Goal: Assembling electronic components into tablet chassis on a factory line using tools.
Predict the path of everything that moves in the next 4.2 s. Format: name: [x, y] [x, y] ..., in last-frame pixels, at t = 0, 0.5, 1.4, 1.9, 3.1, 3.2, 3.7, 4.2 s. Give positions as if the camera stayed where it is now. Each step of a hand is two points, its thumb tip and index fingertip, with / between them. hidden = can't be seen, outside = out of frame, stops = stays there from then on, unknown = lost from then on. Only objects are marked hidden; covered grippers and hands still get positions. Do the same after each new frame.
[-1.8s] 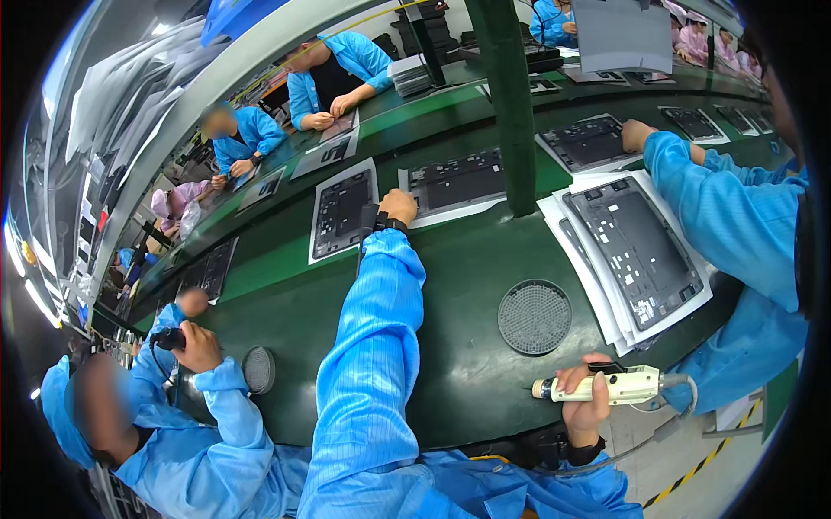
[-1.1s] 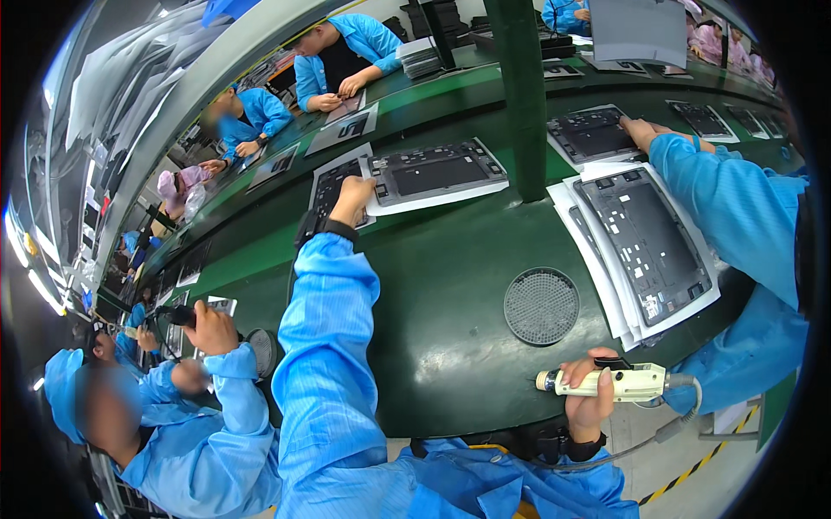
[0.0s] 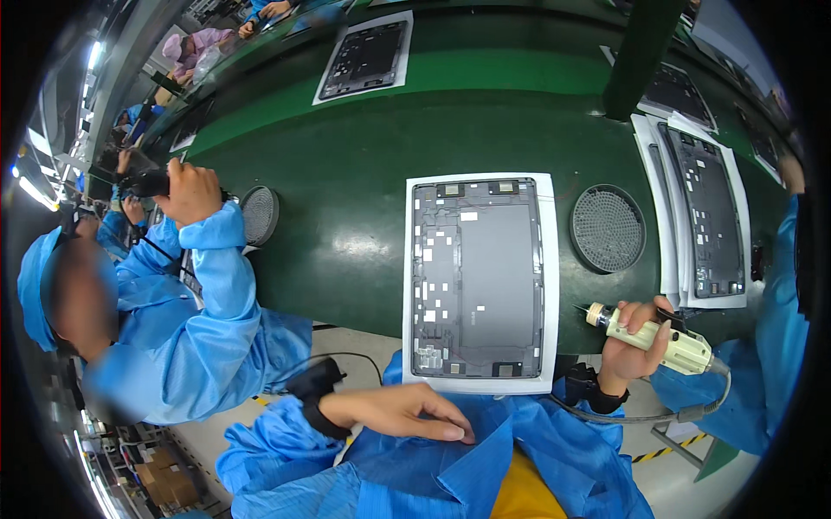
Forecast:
cream electric screwdriver: [653, 337] [618, 259] [680, 185] [669, 183] [512, 120] [505, 120] [496, 122] [497, 116]
left hand: [457, 436]/[471, 437] [453, 188]/[447, 175] [449, 185]/[448, 183] [435, 193]/[439, 172] [454, 197]/[447, 186] stops
right hand: [667, 327]/[659, 294] [570, 260]/[583, 226] [660, 159]/[631, 145] [652, 156]/[626, 147] [483, 102]/[472, 108] [476, 103]/[467, 111] [468, 107]/[464, 120] [457, 111]/[455, 126]

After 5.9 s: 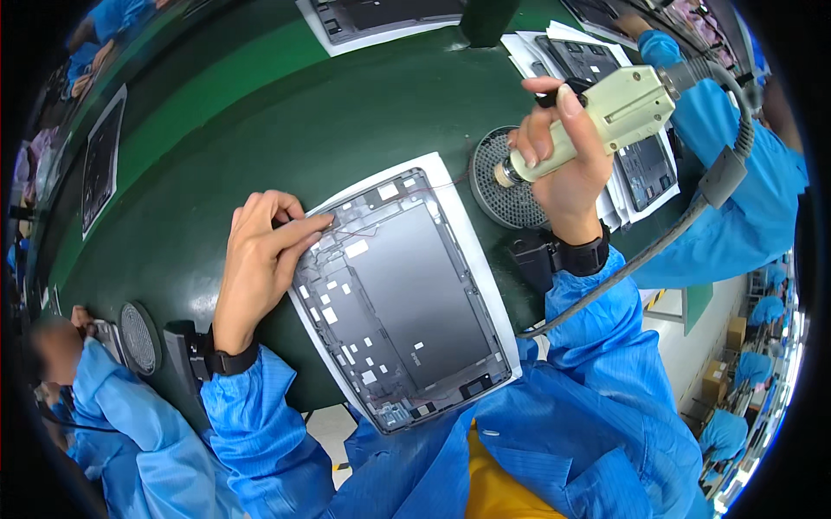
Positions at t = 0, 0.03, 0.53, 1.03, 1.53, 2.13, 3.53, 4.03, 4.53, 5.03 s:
cream electric screwdriver: [597, 123] [594, 124] [411, 119] [295, 155] [267, 163] [580, 209] [609, 268] [611, 271] [613, 277] [614, 279]
tablet chassis on white sheet: [400, 296] [399, 297] [412, 298] [415, 298] [414, 304] [412, 297] [394, 300] [173, 91] [159, 107] [138, 124]
tablet chassis on white sheet: [383, 16] [383, 16] [383, 16] [383, 16] [383, 16] [383, 16] [383, 16] [383, 16] [383, 16] [265, 22]
left hand: [306, 241]/[317, 216] [305, 243]/[312, 215] [299, 228]/[294, 220] [299, 229]/[295, 220] [297, 227]/[294, 218] [330, 220]/[292, 224] [355, 392]/[367, 389] [111, 163]/[127, 168] [119, 159]/[118, 172] [234, 106]/[220, 95]
right hand: [561, 93]/[527, 92] [564, 93]/[526, 89] [372, 85]/[318, 102] [249, 151]/[250, 162] [226, 194]/[235, 201] [577, 191]/[495, 143] [626, 257]/[605, 225] [629, 262]/[608, 229] [635, 270]/[612, 239] [633, 272]/[611, 237]

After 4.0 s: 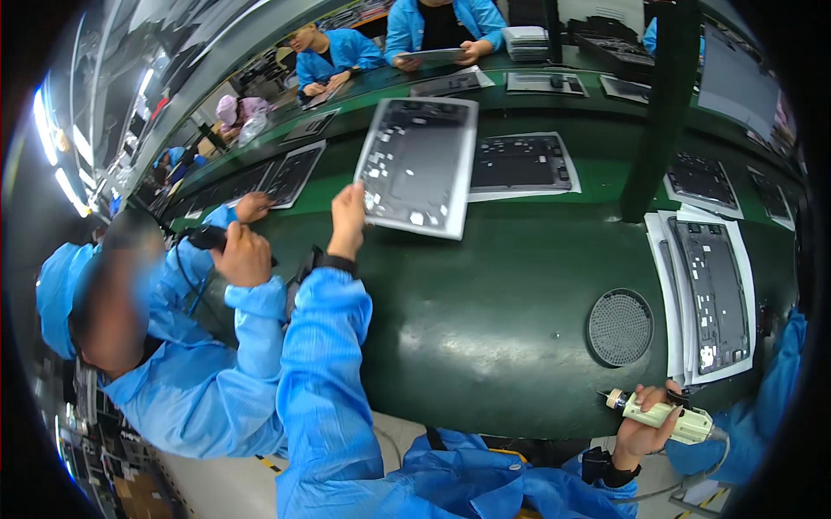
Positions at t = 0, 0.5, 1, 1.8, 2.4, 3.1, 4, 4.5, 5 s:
cream electric screwdriver: [662, 415] [662, 420] [661, 420] [660, 415] [656, 413] [666, 408] [687, 272] [688, 297] [679, 292]
tablet chassis on white sheet: [417, 165] [394, 162] [320, 181] stops
tablet chassis on white sheet: [519, 165] [519, 165] [502, 163] [513, 171] [514, 327] [501, 350] [501, 362] [527, 337] [535, 322]
left hand: [360, 185]/[369, 196] [351, 181]/[344, 189] [459, 202]/[451, 189] [466, 193]/[467, 186] [524, 372]/[558, 325] [504, 265]/[501, 251] [473, 282]/[479, 276] [468, 292]/[479, 283] [467, 290]/[478, 282]
right hand: [678, 410]/[672, 381] [681, 417]/[672, 389] [677, 417]/[671, 386] [671, 408]/[668, 377] [670, 404]/[665, 375] [684, 398]/[678, 371] [683, 268]/[655, 250] [682, 275]/[657, 265] [673, 269]/[651, 264]

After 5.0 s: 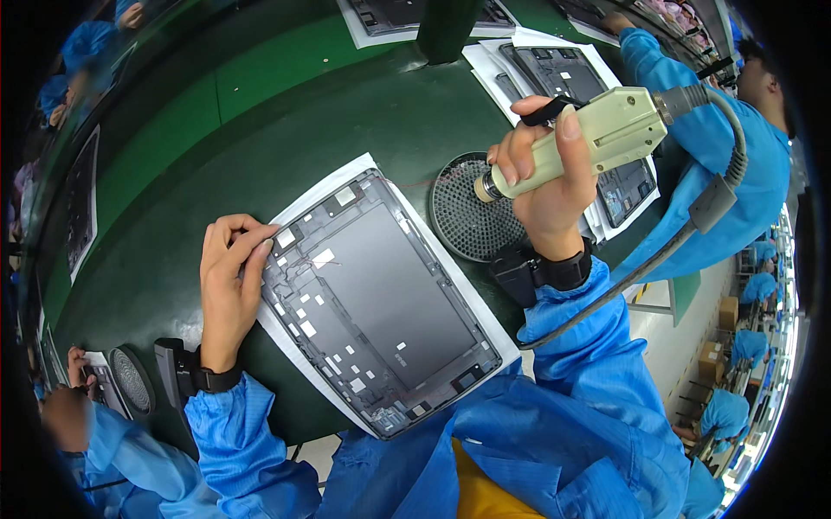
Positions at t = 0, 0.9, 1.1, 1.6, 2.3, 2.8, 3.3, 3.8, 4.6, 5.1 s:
cream electric screwdriver: [580, 143] [333, 129] [307, 137] [289, 146] [604, 171] [598, 169] [591, 166] [587, 169] [616, 179] [252, 176]
tablet chassis on white sheet: [377, 301] [356, 331] [350, 334] [346, 333] [366, 328] [388, 317] [388, 315] [373, 323] [362, 332] [348, 343]
left hand: [265, 247]/[272, 230] [295, 243]/[283, 230] [294, 241]/[282, 228] [291, 240]/[281, 228] [284, 250]/[295, 232] [281, 253]/[298, 233] [279, 253]/[292, 232] [274, 253]/[267, 236] [259, 250]/[261, 239] [266, 246]/[267, 235]
right hand: [565, 113]/[519, 109] [287, 109]/[258, 128] [262, 119]/[248, 141] [238, 146]/[242, 165] [617, 135]/[521, 97] [579, 138]/[534, 126] [573, 133]/[528, 127] [573, 134]/[531, 128] [622, 140]/[552, 113] [204, 163]/[205, 173]

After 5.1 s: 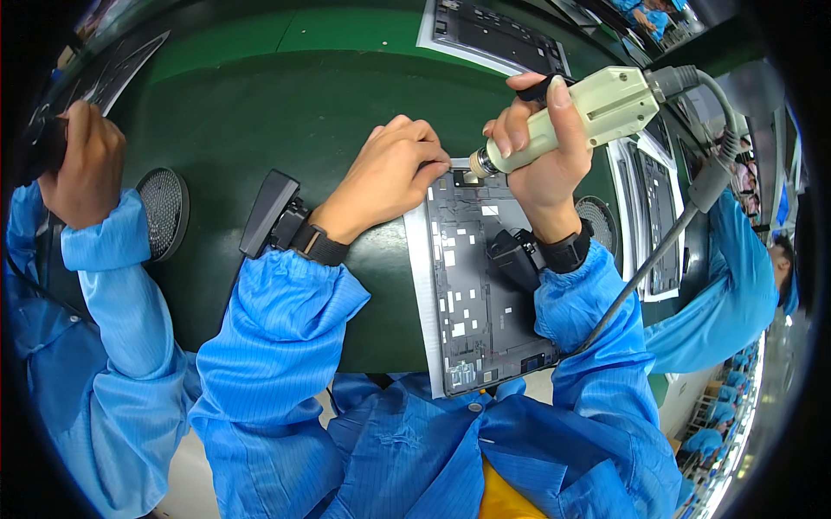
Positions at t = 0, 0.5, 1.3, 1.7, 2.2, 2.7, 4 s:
cream electric screwdriver: [574, 119] [559, 117] [717, 156] [732, 180] [721, 169] [724, 169] [749, 224]
tablet chassis on white sheet: [491, 279] [485, 268] [500, 283] [387, 135] [294, 10] outside outside
tablet chassis on white sheet: [496, 39] [496, 39] [496, 39] [496, 39] [496, 39] [476, 16] [483, 175]
left hand: [440, 169]/[442, 162] [439, 168]/[442, 161] [417, 356]/[423, 357] [256, 188]/[264, 203] [228, 40]/[226, 48] [375, 51]/[382, 35] [421, 256]/[414, 248]
right hand: [558, 86]/[513, 84] [530, 89]/[492, 93] [739, 136]/[699, 77] [750, 170]/[734, 121] [739, 174]/[722, 120] [746, 176]/[726, 123] [772, 245]/[772, 191]

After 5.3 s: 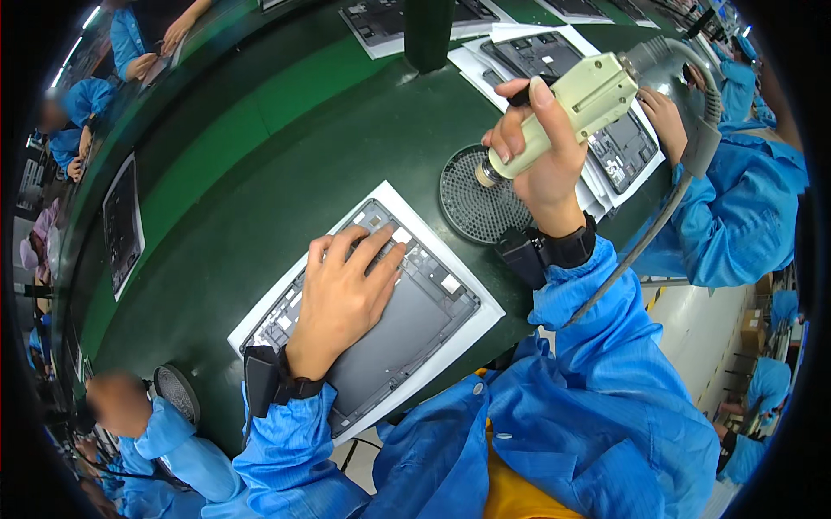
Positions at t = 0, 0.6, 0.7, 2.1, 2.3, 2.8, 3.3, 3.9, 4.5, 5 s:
cream electric screwdriver: [565, 117] [547, 121] [545, 120] [422, 140] [410, 148] [573, 114] [542, 110] [571, 125] [474, 173] [432, 197]
tablet chassis on white sheet: [370, 315] [363, 317] [362, 317] [357, 324] [354, 328] [366, 326] [376, 324] [360, 323] [354, 327] [355, 340]
left hand: [392, 275]/[401, 249] [388, 280]/[396, 256] [388, 280]/[397, 256] [389, 279]/[400, 251] [387, 280]/[400, 251] [387, 281]/[399, 255] [384, 283]/[397, 259] [392, 287]/[393, 272] [395, 288]/[396, 273] [365, 287]/[361, 270]
right hand: [534, 89]/[501, 92] [512, 98]/[484, 103] [512, 97]/[482, 101] [366, 137]/[351, 152] [344, 173]/[346, 179] [520, 90]/[482, 99] [494, 97]/[474, 108] [547, 90]/[489, 93] [436, 156]/[386, 165] [359, 247]/[367, 234]

